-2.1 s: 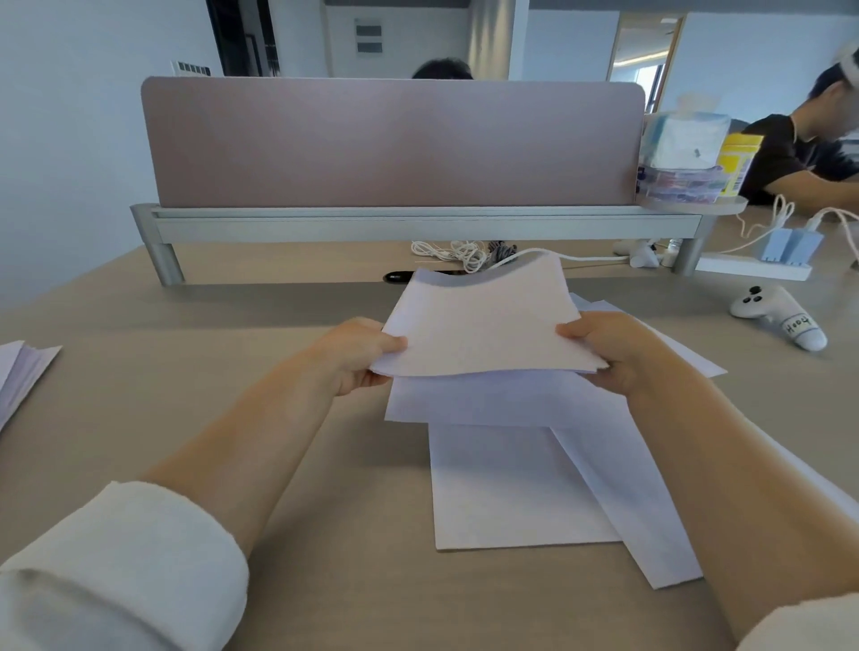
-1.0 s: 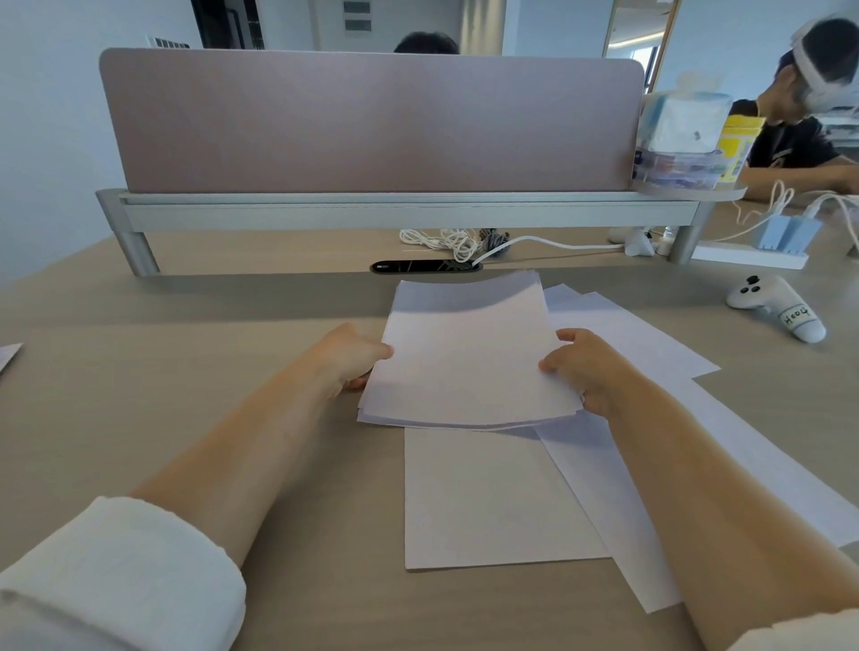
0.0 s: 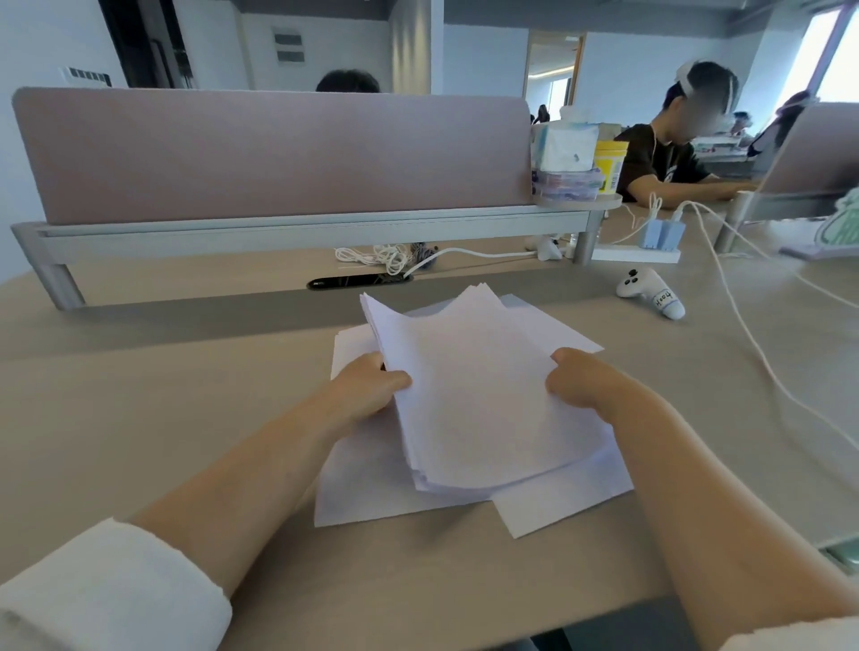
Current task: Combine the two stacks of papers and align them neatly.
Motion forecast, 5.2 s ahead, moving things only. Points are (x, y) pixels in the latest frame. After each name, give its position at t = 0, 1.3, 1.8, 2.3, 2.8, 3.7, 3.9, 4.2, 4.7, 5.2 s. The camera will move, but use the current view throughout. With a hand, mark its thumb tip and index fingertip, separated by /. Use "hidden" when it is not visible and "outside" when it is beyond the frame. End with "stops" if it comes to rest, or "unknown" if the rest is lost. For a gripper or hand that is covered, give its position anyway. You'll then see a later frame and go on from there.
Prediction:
stack of white paper: (483, 392) (471, 397) (427, 372) (392, 395) (391, 399) (376, 386) (403, 348) (483, 312) (448, 341) (427, 340)
white paper sheets: (544, 329) (544, 329) (544, 329) (544, 329) (544, 329) (544, 329) (544, 329) (544, 329) (544, 329) (439, 379)
left hand: (406, 381)/(416, 373) (397, 384)/(397, 391) (348, 362)/(361, 343) (313, 388)/(321, 380) (321, 387)/(307, 393) (303, 346)/(312, 357) (299, 312)/(324, 337) (329, 305)/(343, 330) (348, 334)/(353, 333) (364, 353)/(370, 347)
right hand: (558, 378)/(551, 365) (547, 395)/(549, 383) (489, 368)/(509, 386) (465, 393)/(464, 385) (465, 373)/(477, 382) (448, 365)/(438, 373) (472, 352)/(464, 351) (502, 339)/(511, 317) (496, 362)/(491, 343) (470, 349)/(466, 351)

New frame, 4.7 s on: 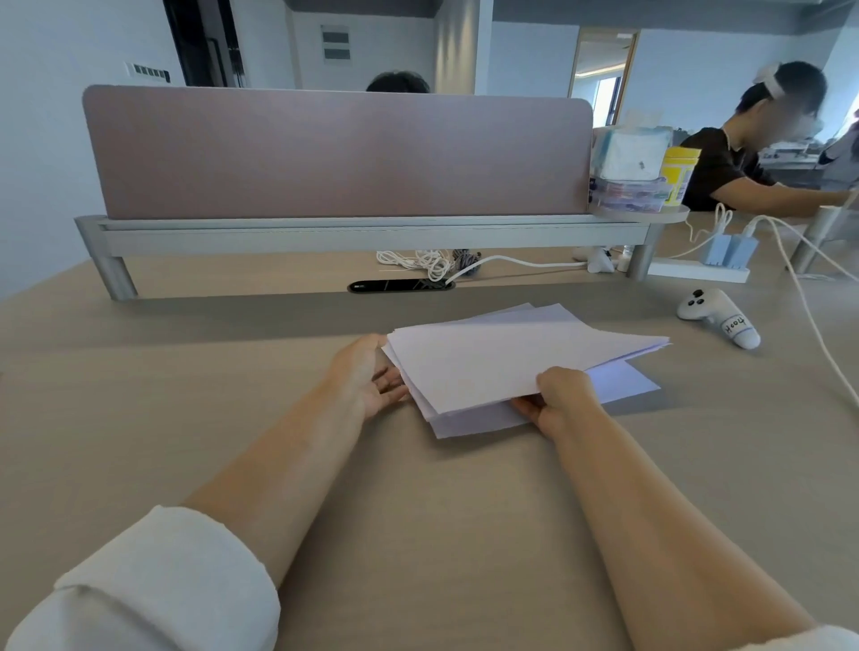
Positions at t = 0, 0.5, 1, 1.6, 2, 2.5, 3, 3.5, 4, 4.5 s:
stack of white paper: (497, 360) (476, 358) (422, 363) (376, 441) (346, 434) (65, 478) outside outside stops
white paper sheets: (503, 409) (496, 410) (424, 324) hidden hidden hidden hidden hidden hidden hidden
left hand: (393, 347)/(397, 345) (408, 367)/(414, 361) (382, 390)/(385, 374) (286, 369)/(301, 403) (274, 398)/(273, 362) outside outside outside outside outside
right hand: (547, 386)/(541, 363) (522, 371)/(517, 373) (475, 354)/(473, 376) (453, 403)/(440, 395) (408, 362)/(402, 378) (136, 372)/(129, 391) outside outside outside outside

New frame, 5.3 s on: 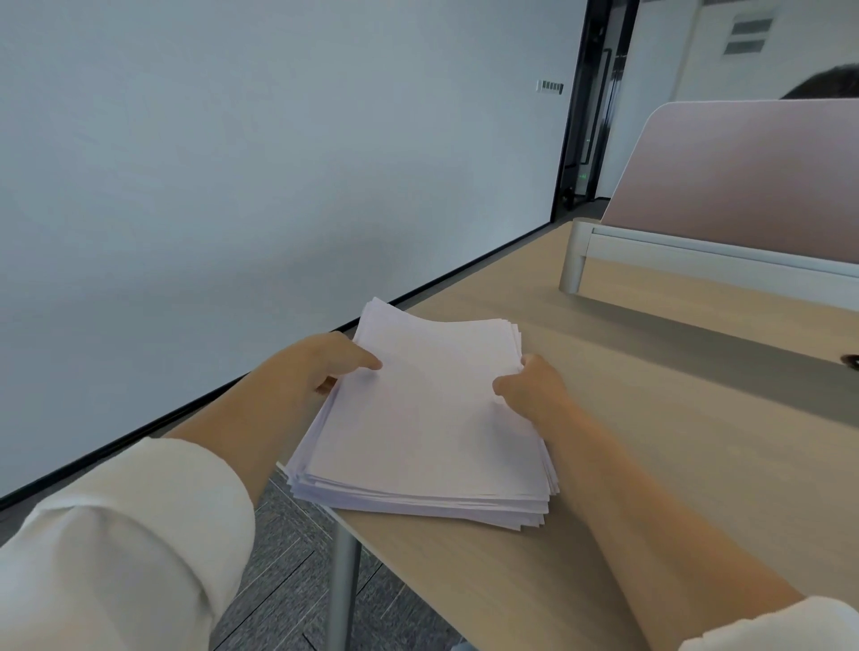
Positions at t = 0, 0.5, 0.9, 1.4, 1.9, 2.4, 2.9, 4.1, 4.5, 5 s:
stack of white paper: (427, 407) (497, 423) (828, 365) outside outside outside (822, 324) outside outside (855, 352)
left hand: (380, 364)/(364, 368) (456, 362)/(459, 352) (725, 319)/(734, 289) outside outside outside (595, 186)/(682, 232) outside/(796, 68) (808, 35)/(762, 104) (799, 49)/(746, 111)
right hand: (505, 385)/(514, 368) (569, 382)/(601, 376) outside outside outside outside outside outside outside outside

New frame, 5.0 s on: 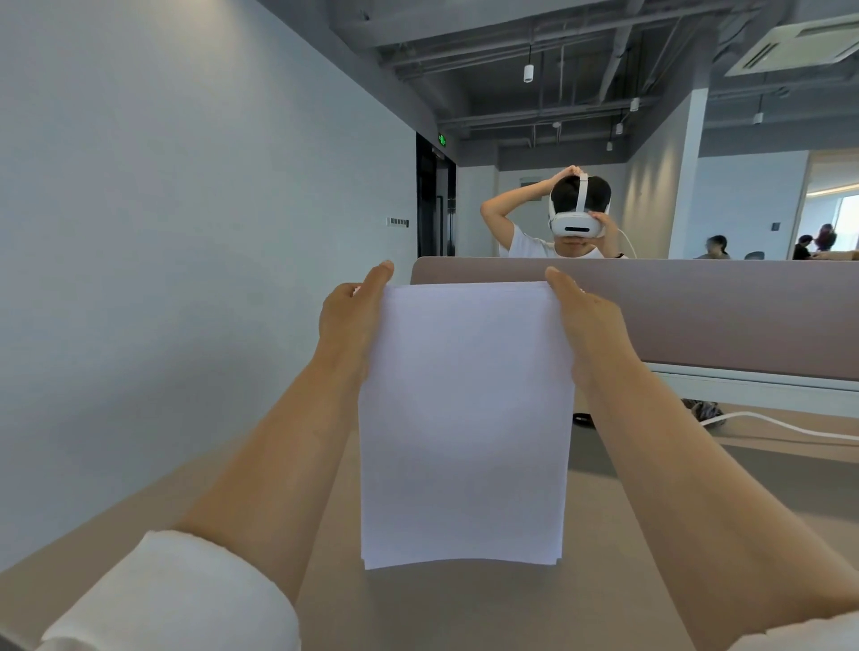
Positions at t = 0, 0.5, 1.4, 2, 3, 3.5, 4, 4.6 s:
left hand: (388, 264)/(381, 291) (378, 272)/(385, 275) (383, 399)/(387, 401) (377, 407)/(391, 426) (416, 435)/(395, 405) (409, 286)/(381, 265) (416, 396)/(409, 379) (383, 257)/(386, 292)
right hand: (546, 273)/(544, 299) (553, 265)/(537, 289) (502, 433)/(505, 412) (515, 418)/(507, 408) (494, 441)/(501, 426) (515, 305)/(543, 292) (501, 394)/(506, 386) (554, 269)/(544, 303)

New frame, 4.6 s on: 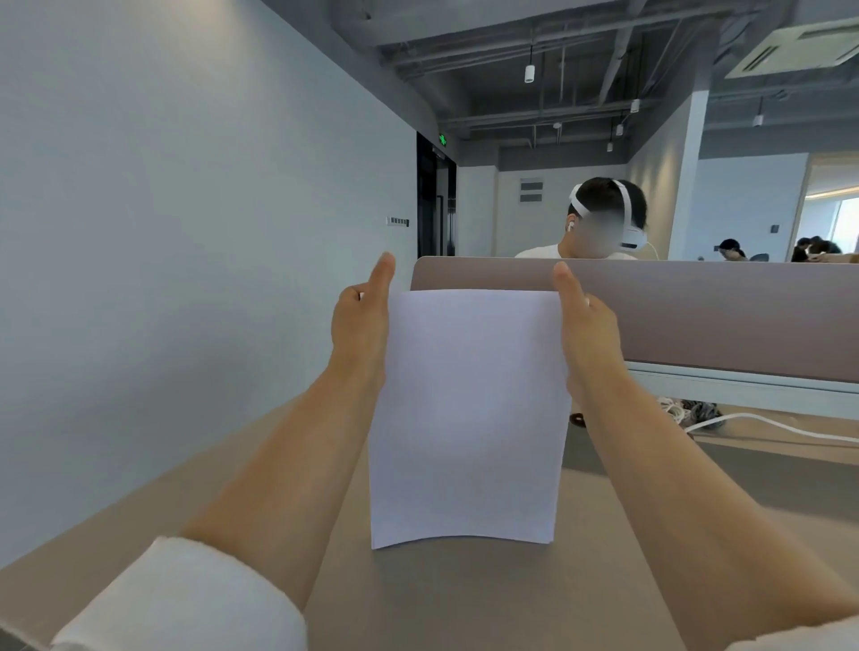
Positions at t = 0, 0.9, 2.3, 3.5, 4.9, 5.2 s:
stack of white paper: (468, 416) (467, 416) (469, 476) (437, 503) (470, 436) (473, 438)
left hand: (387, 256)/(389, 291) (393, 280)/(402, 297) (409, 478)/(414, 488) (356, 490)/(366, 466) (358, 359)/(363, 372) (368, 351)/(372, 364)
right hand: (556, 269)/(547, 303) (550, 278)/(532, 285) (506, 479)/(498, 480) (553, 510)/(550, 502) (563, 381)/(560, 388) (573, 357)/(572, 380)

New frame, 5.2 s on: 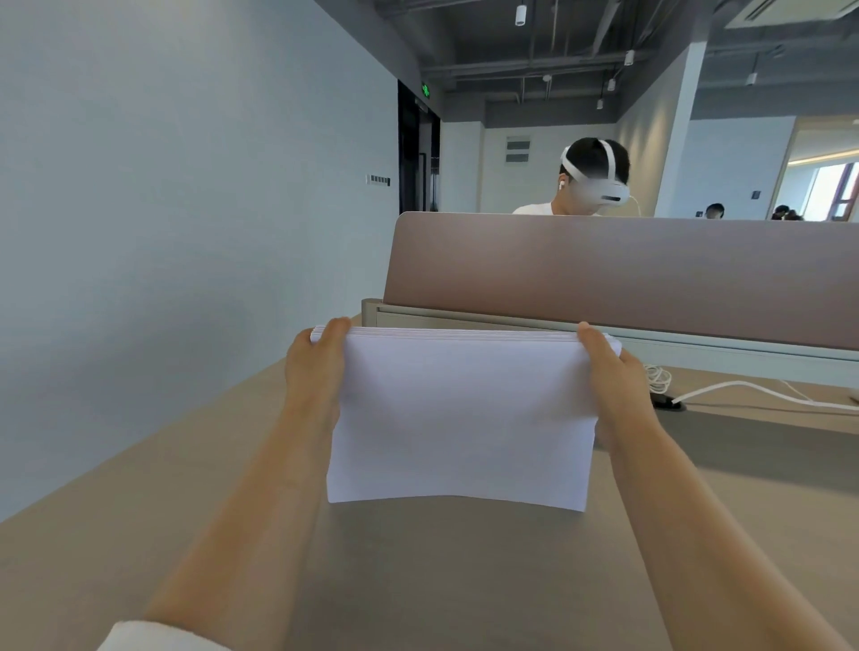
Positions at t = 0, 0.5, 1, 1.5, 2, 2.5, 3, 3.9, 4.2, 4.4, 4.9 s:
stack of white paper: (463, 416) (461, 415) (461, 419) (463, 423) (475, 407) (468, 420) (464, 421) (463, 427) (450, 412) (410, 358) (368, 366)
left hand: (342, 319)/(346, 334) (338, 319)/(347, 332) (339, 325)/(342, 335) (340, 304)/(338, 351) (405, 339)/(371, 327) (399, 389)/(385, 356) (394, 433)/(388, 401) (386, 450)/(388, 415) (370, 421)/(363, 404) (295, 364)/(242, 349) (273, 326)/(280, 315)
right hand: (578, 325)/(576, 351) (586, 327)/(582, 348) (580, 332)/(581, 352) (551, 366)/(551, 354) (545, 355)/(559, 355) (544, 396)/(554, 376) (534, 335)/(611, 284) (452, 387)/(454, 359) (443, 370)/(455, 362) (441, 321)/(443, 321) (419, 368)/(414, 359)

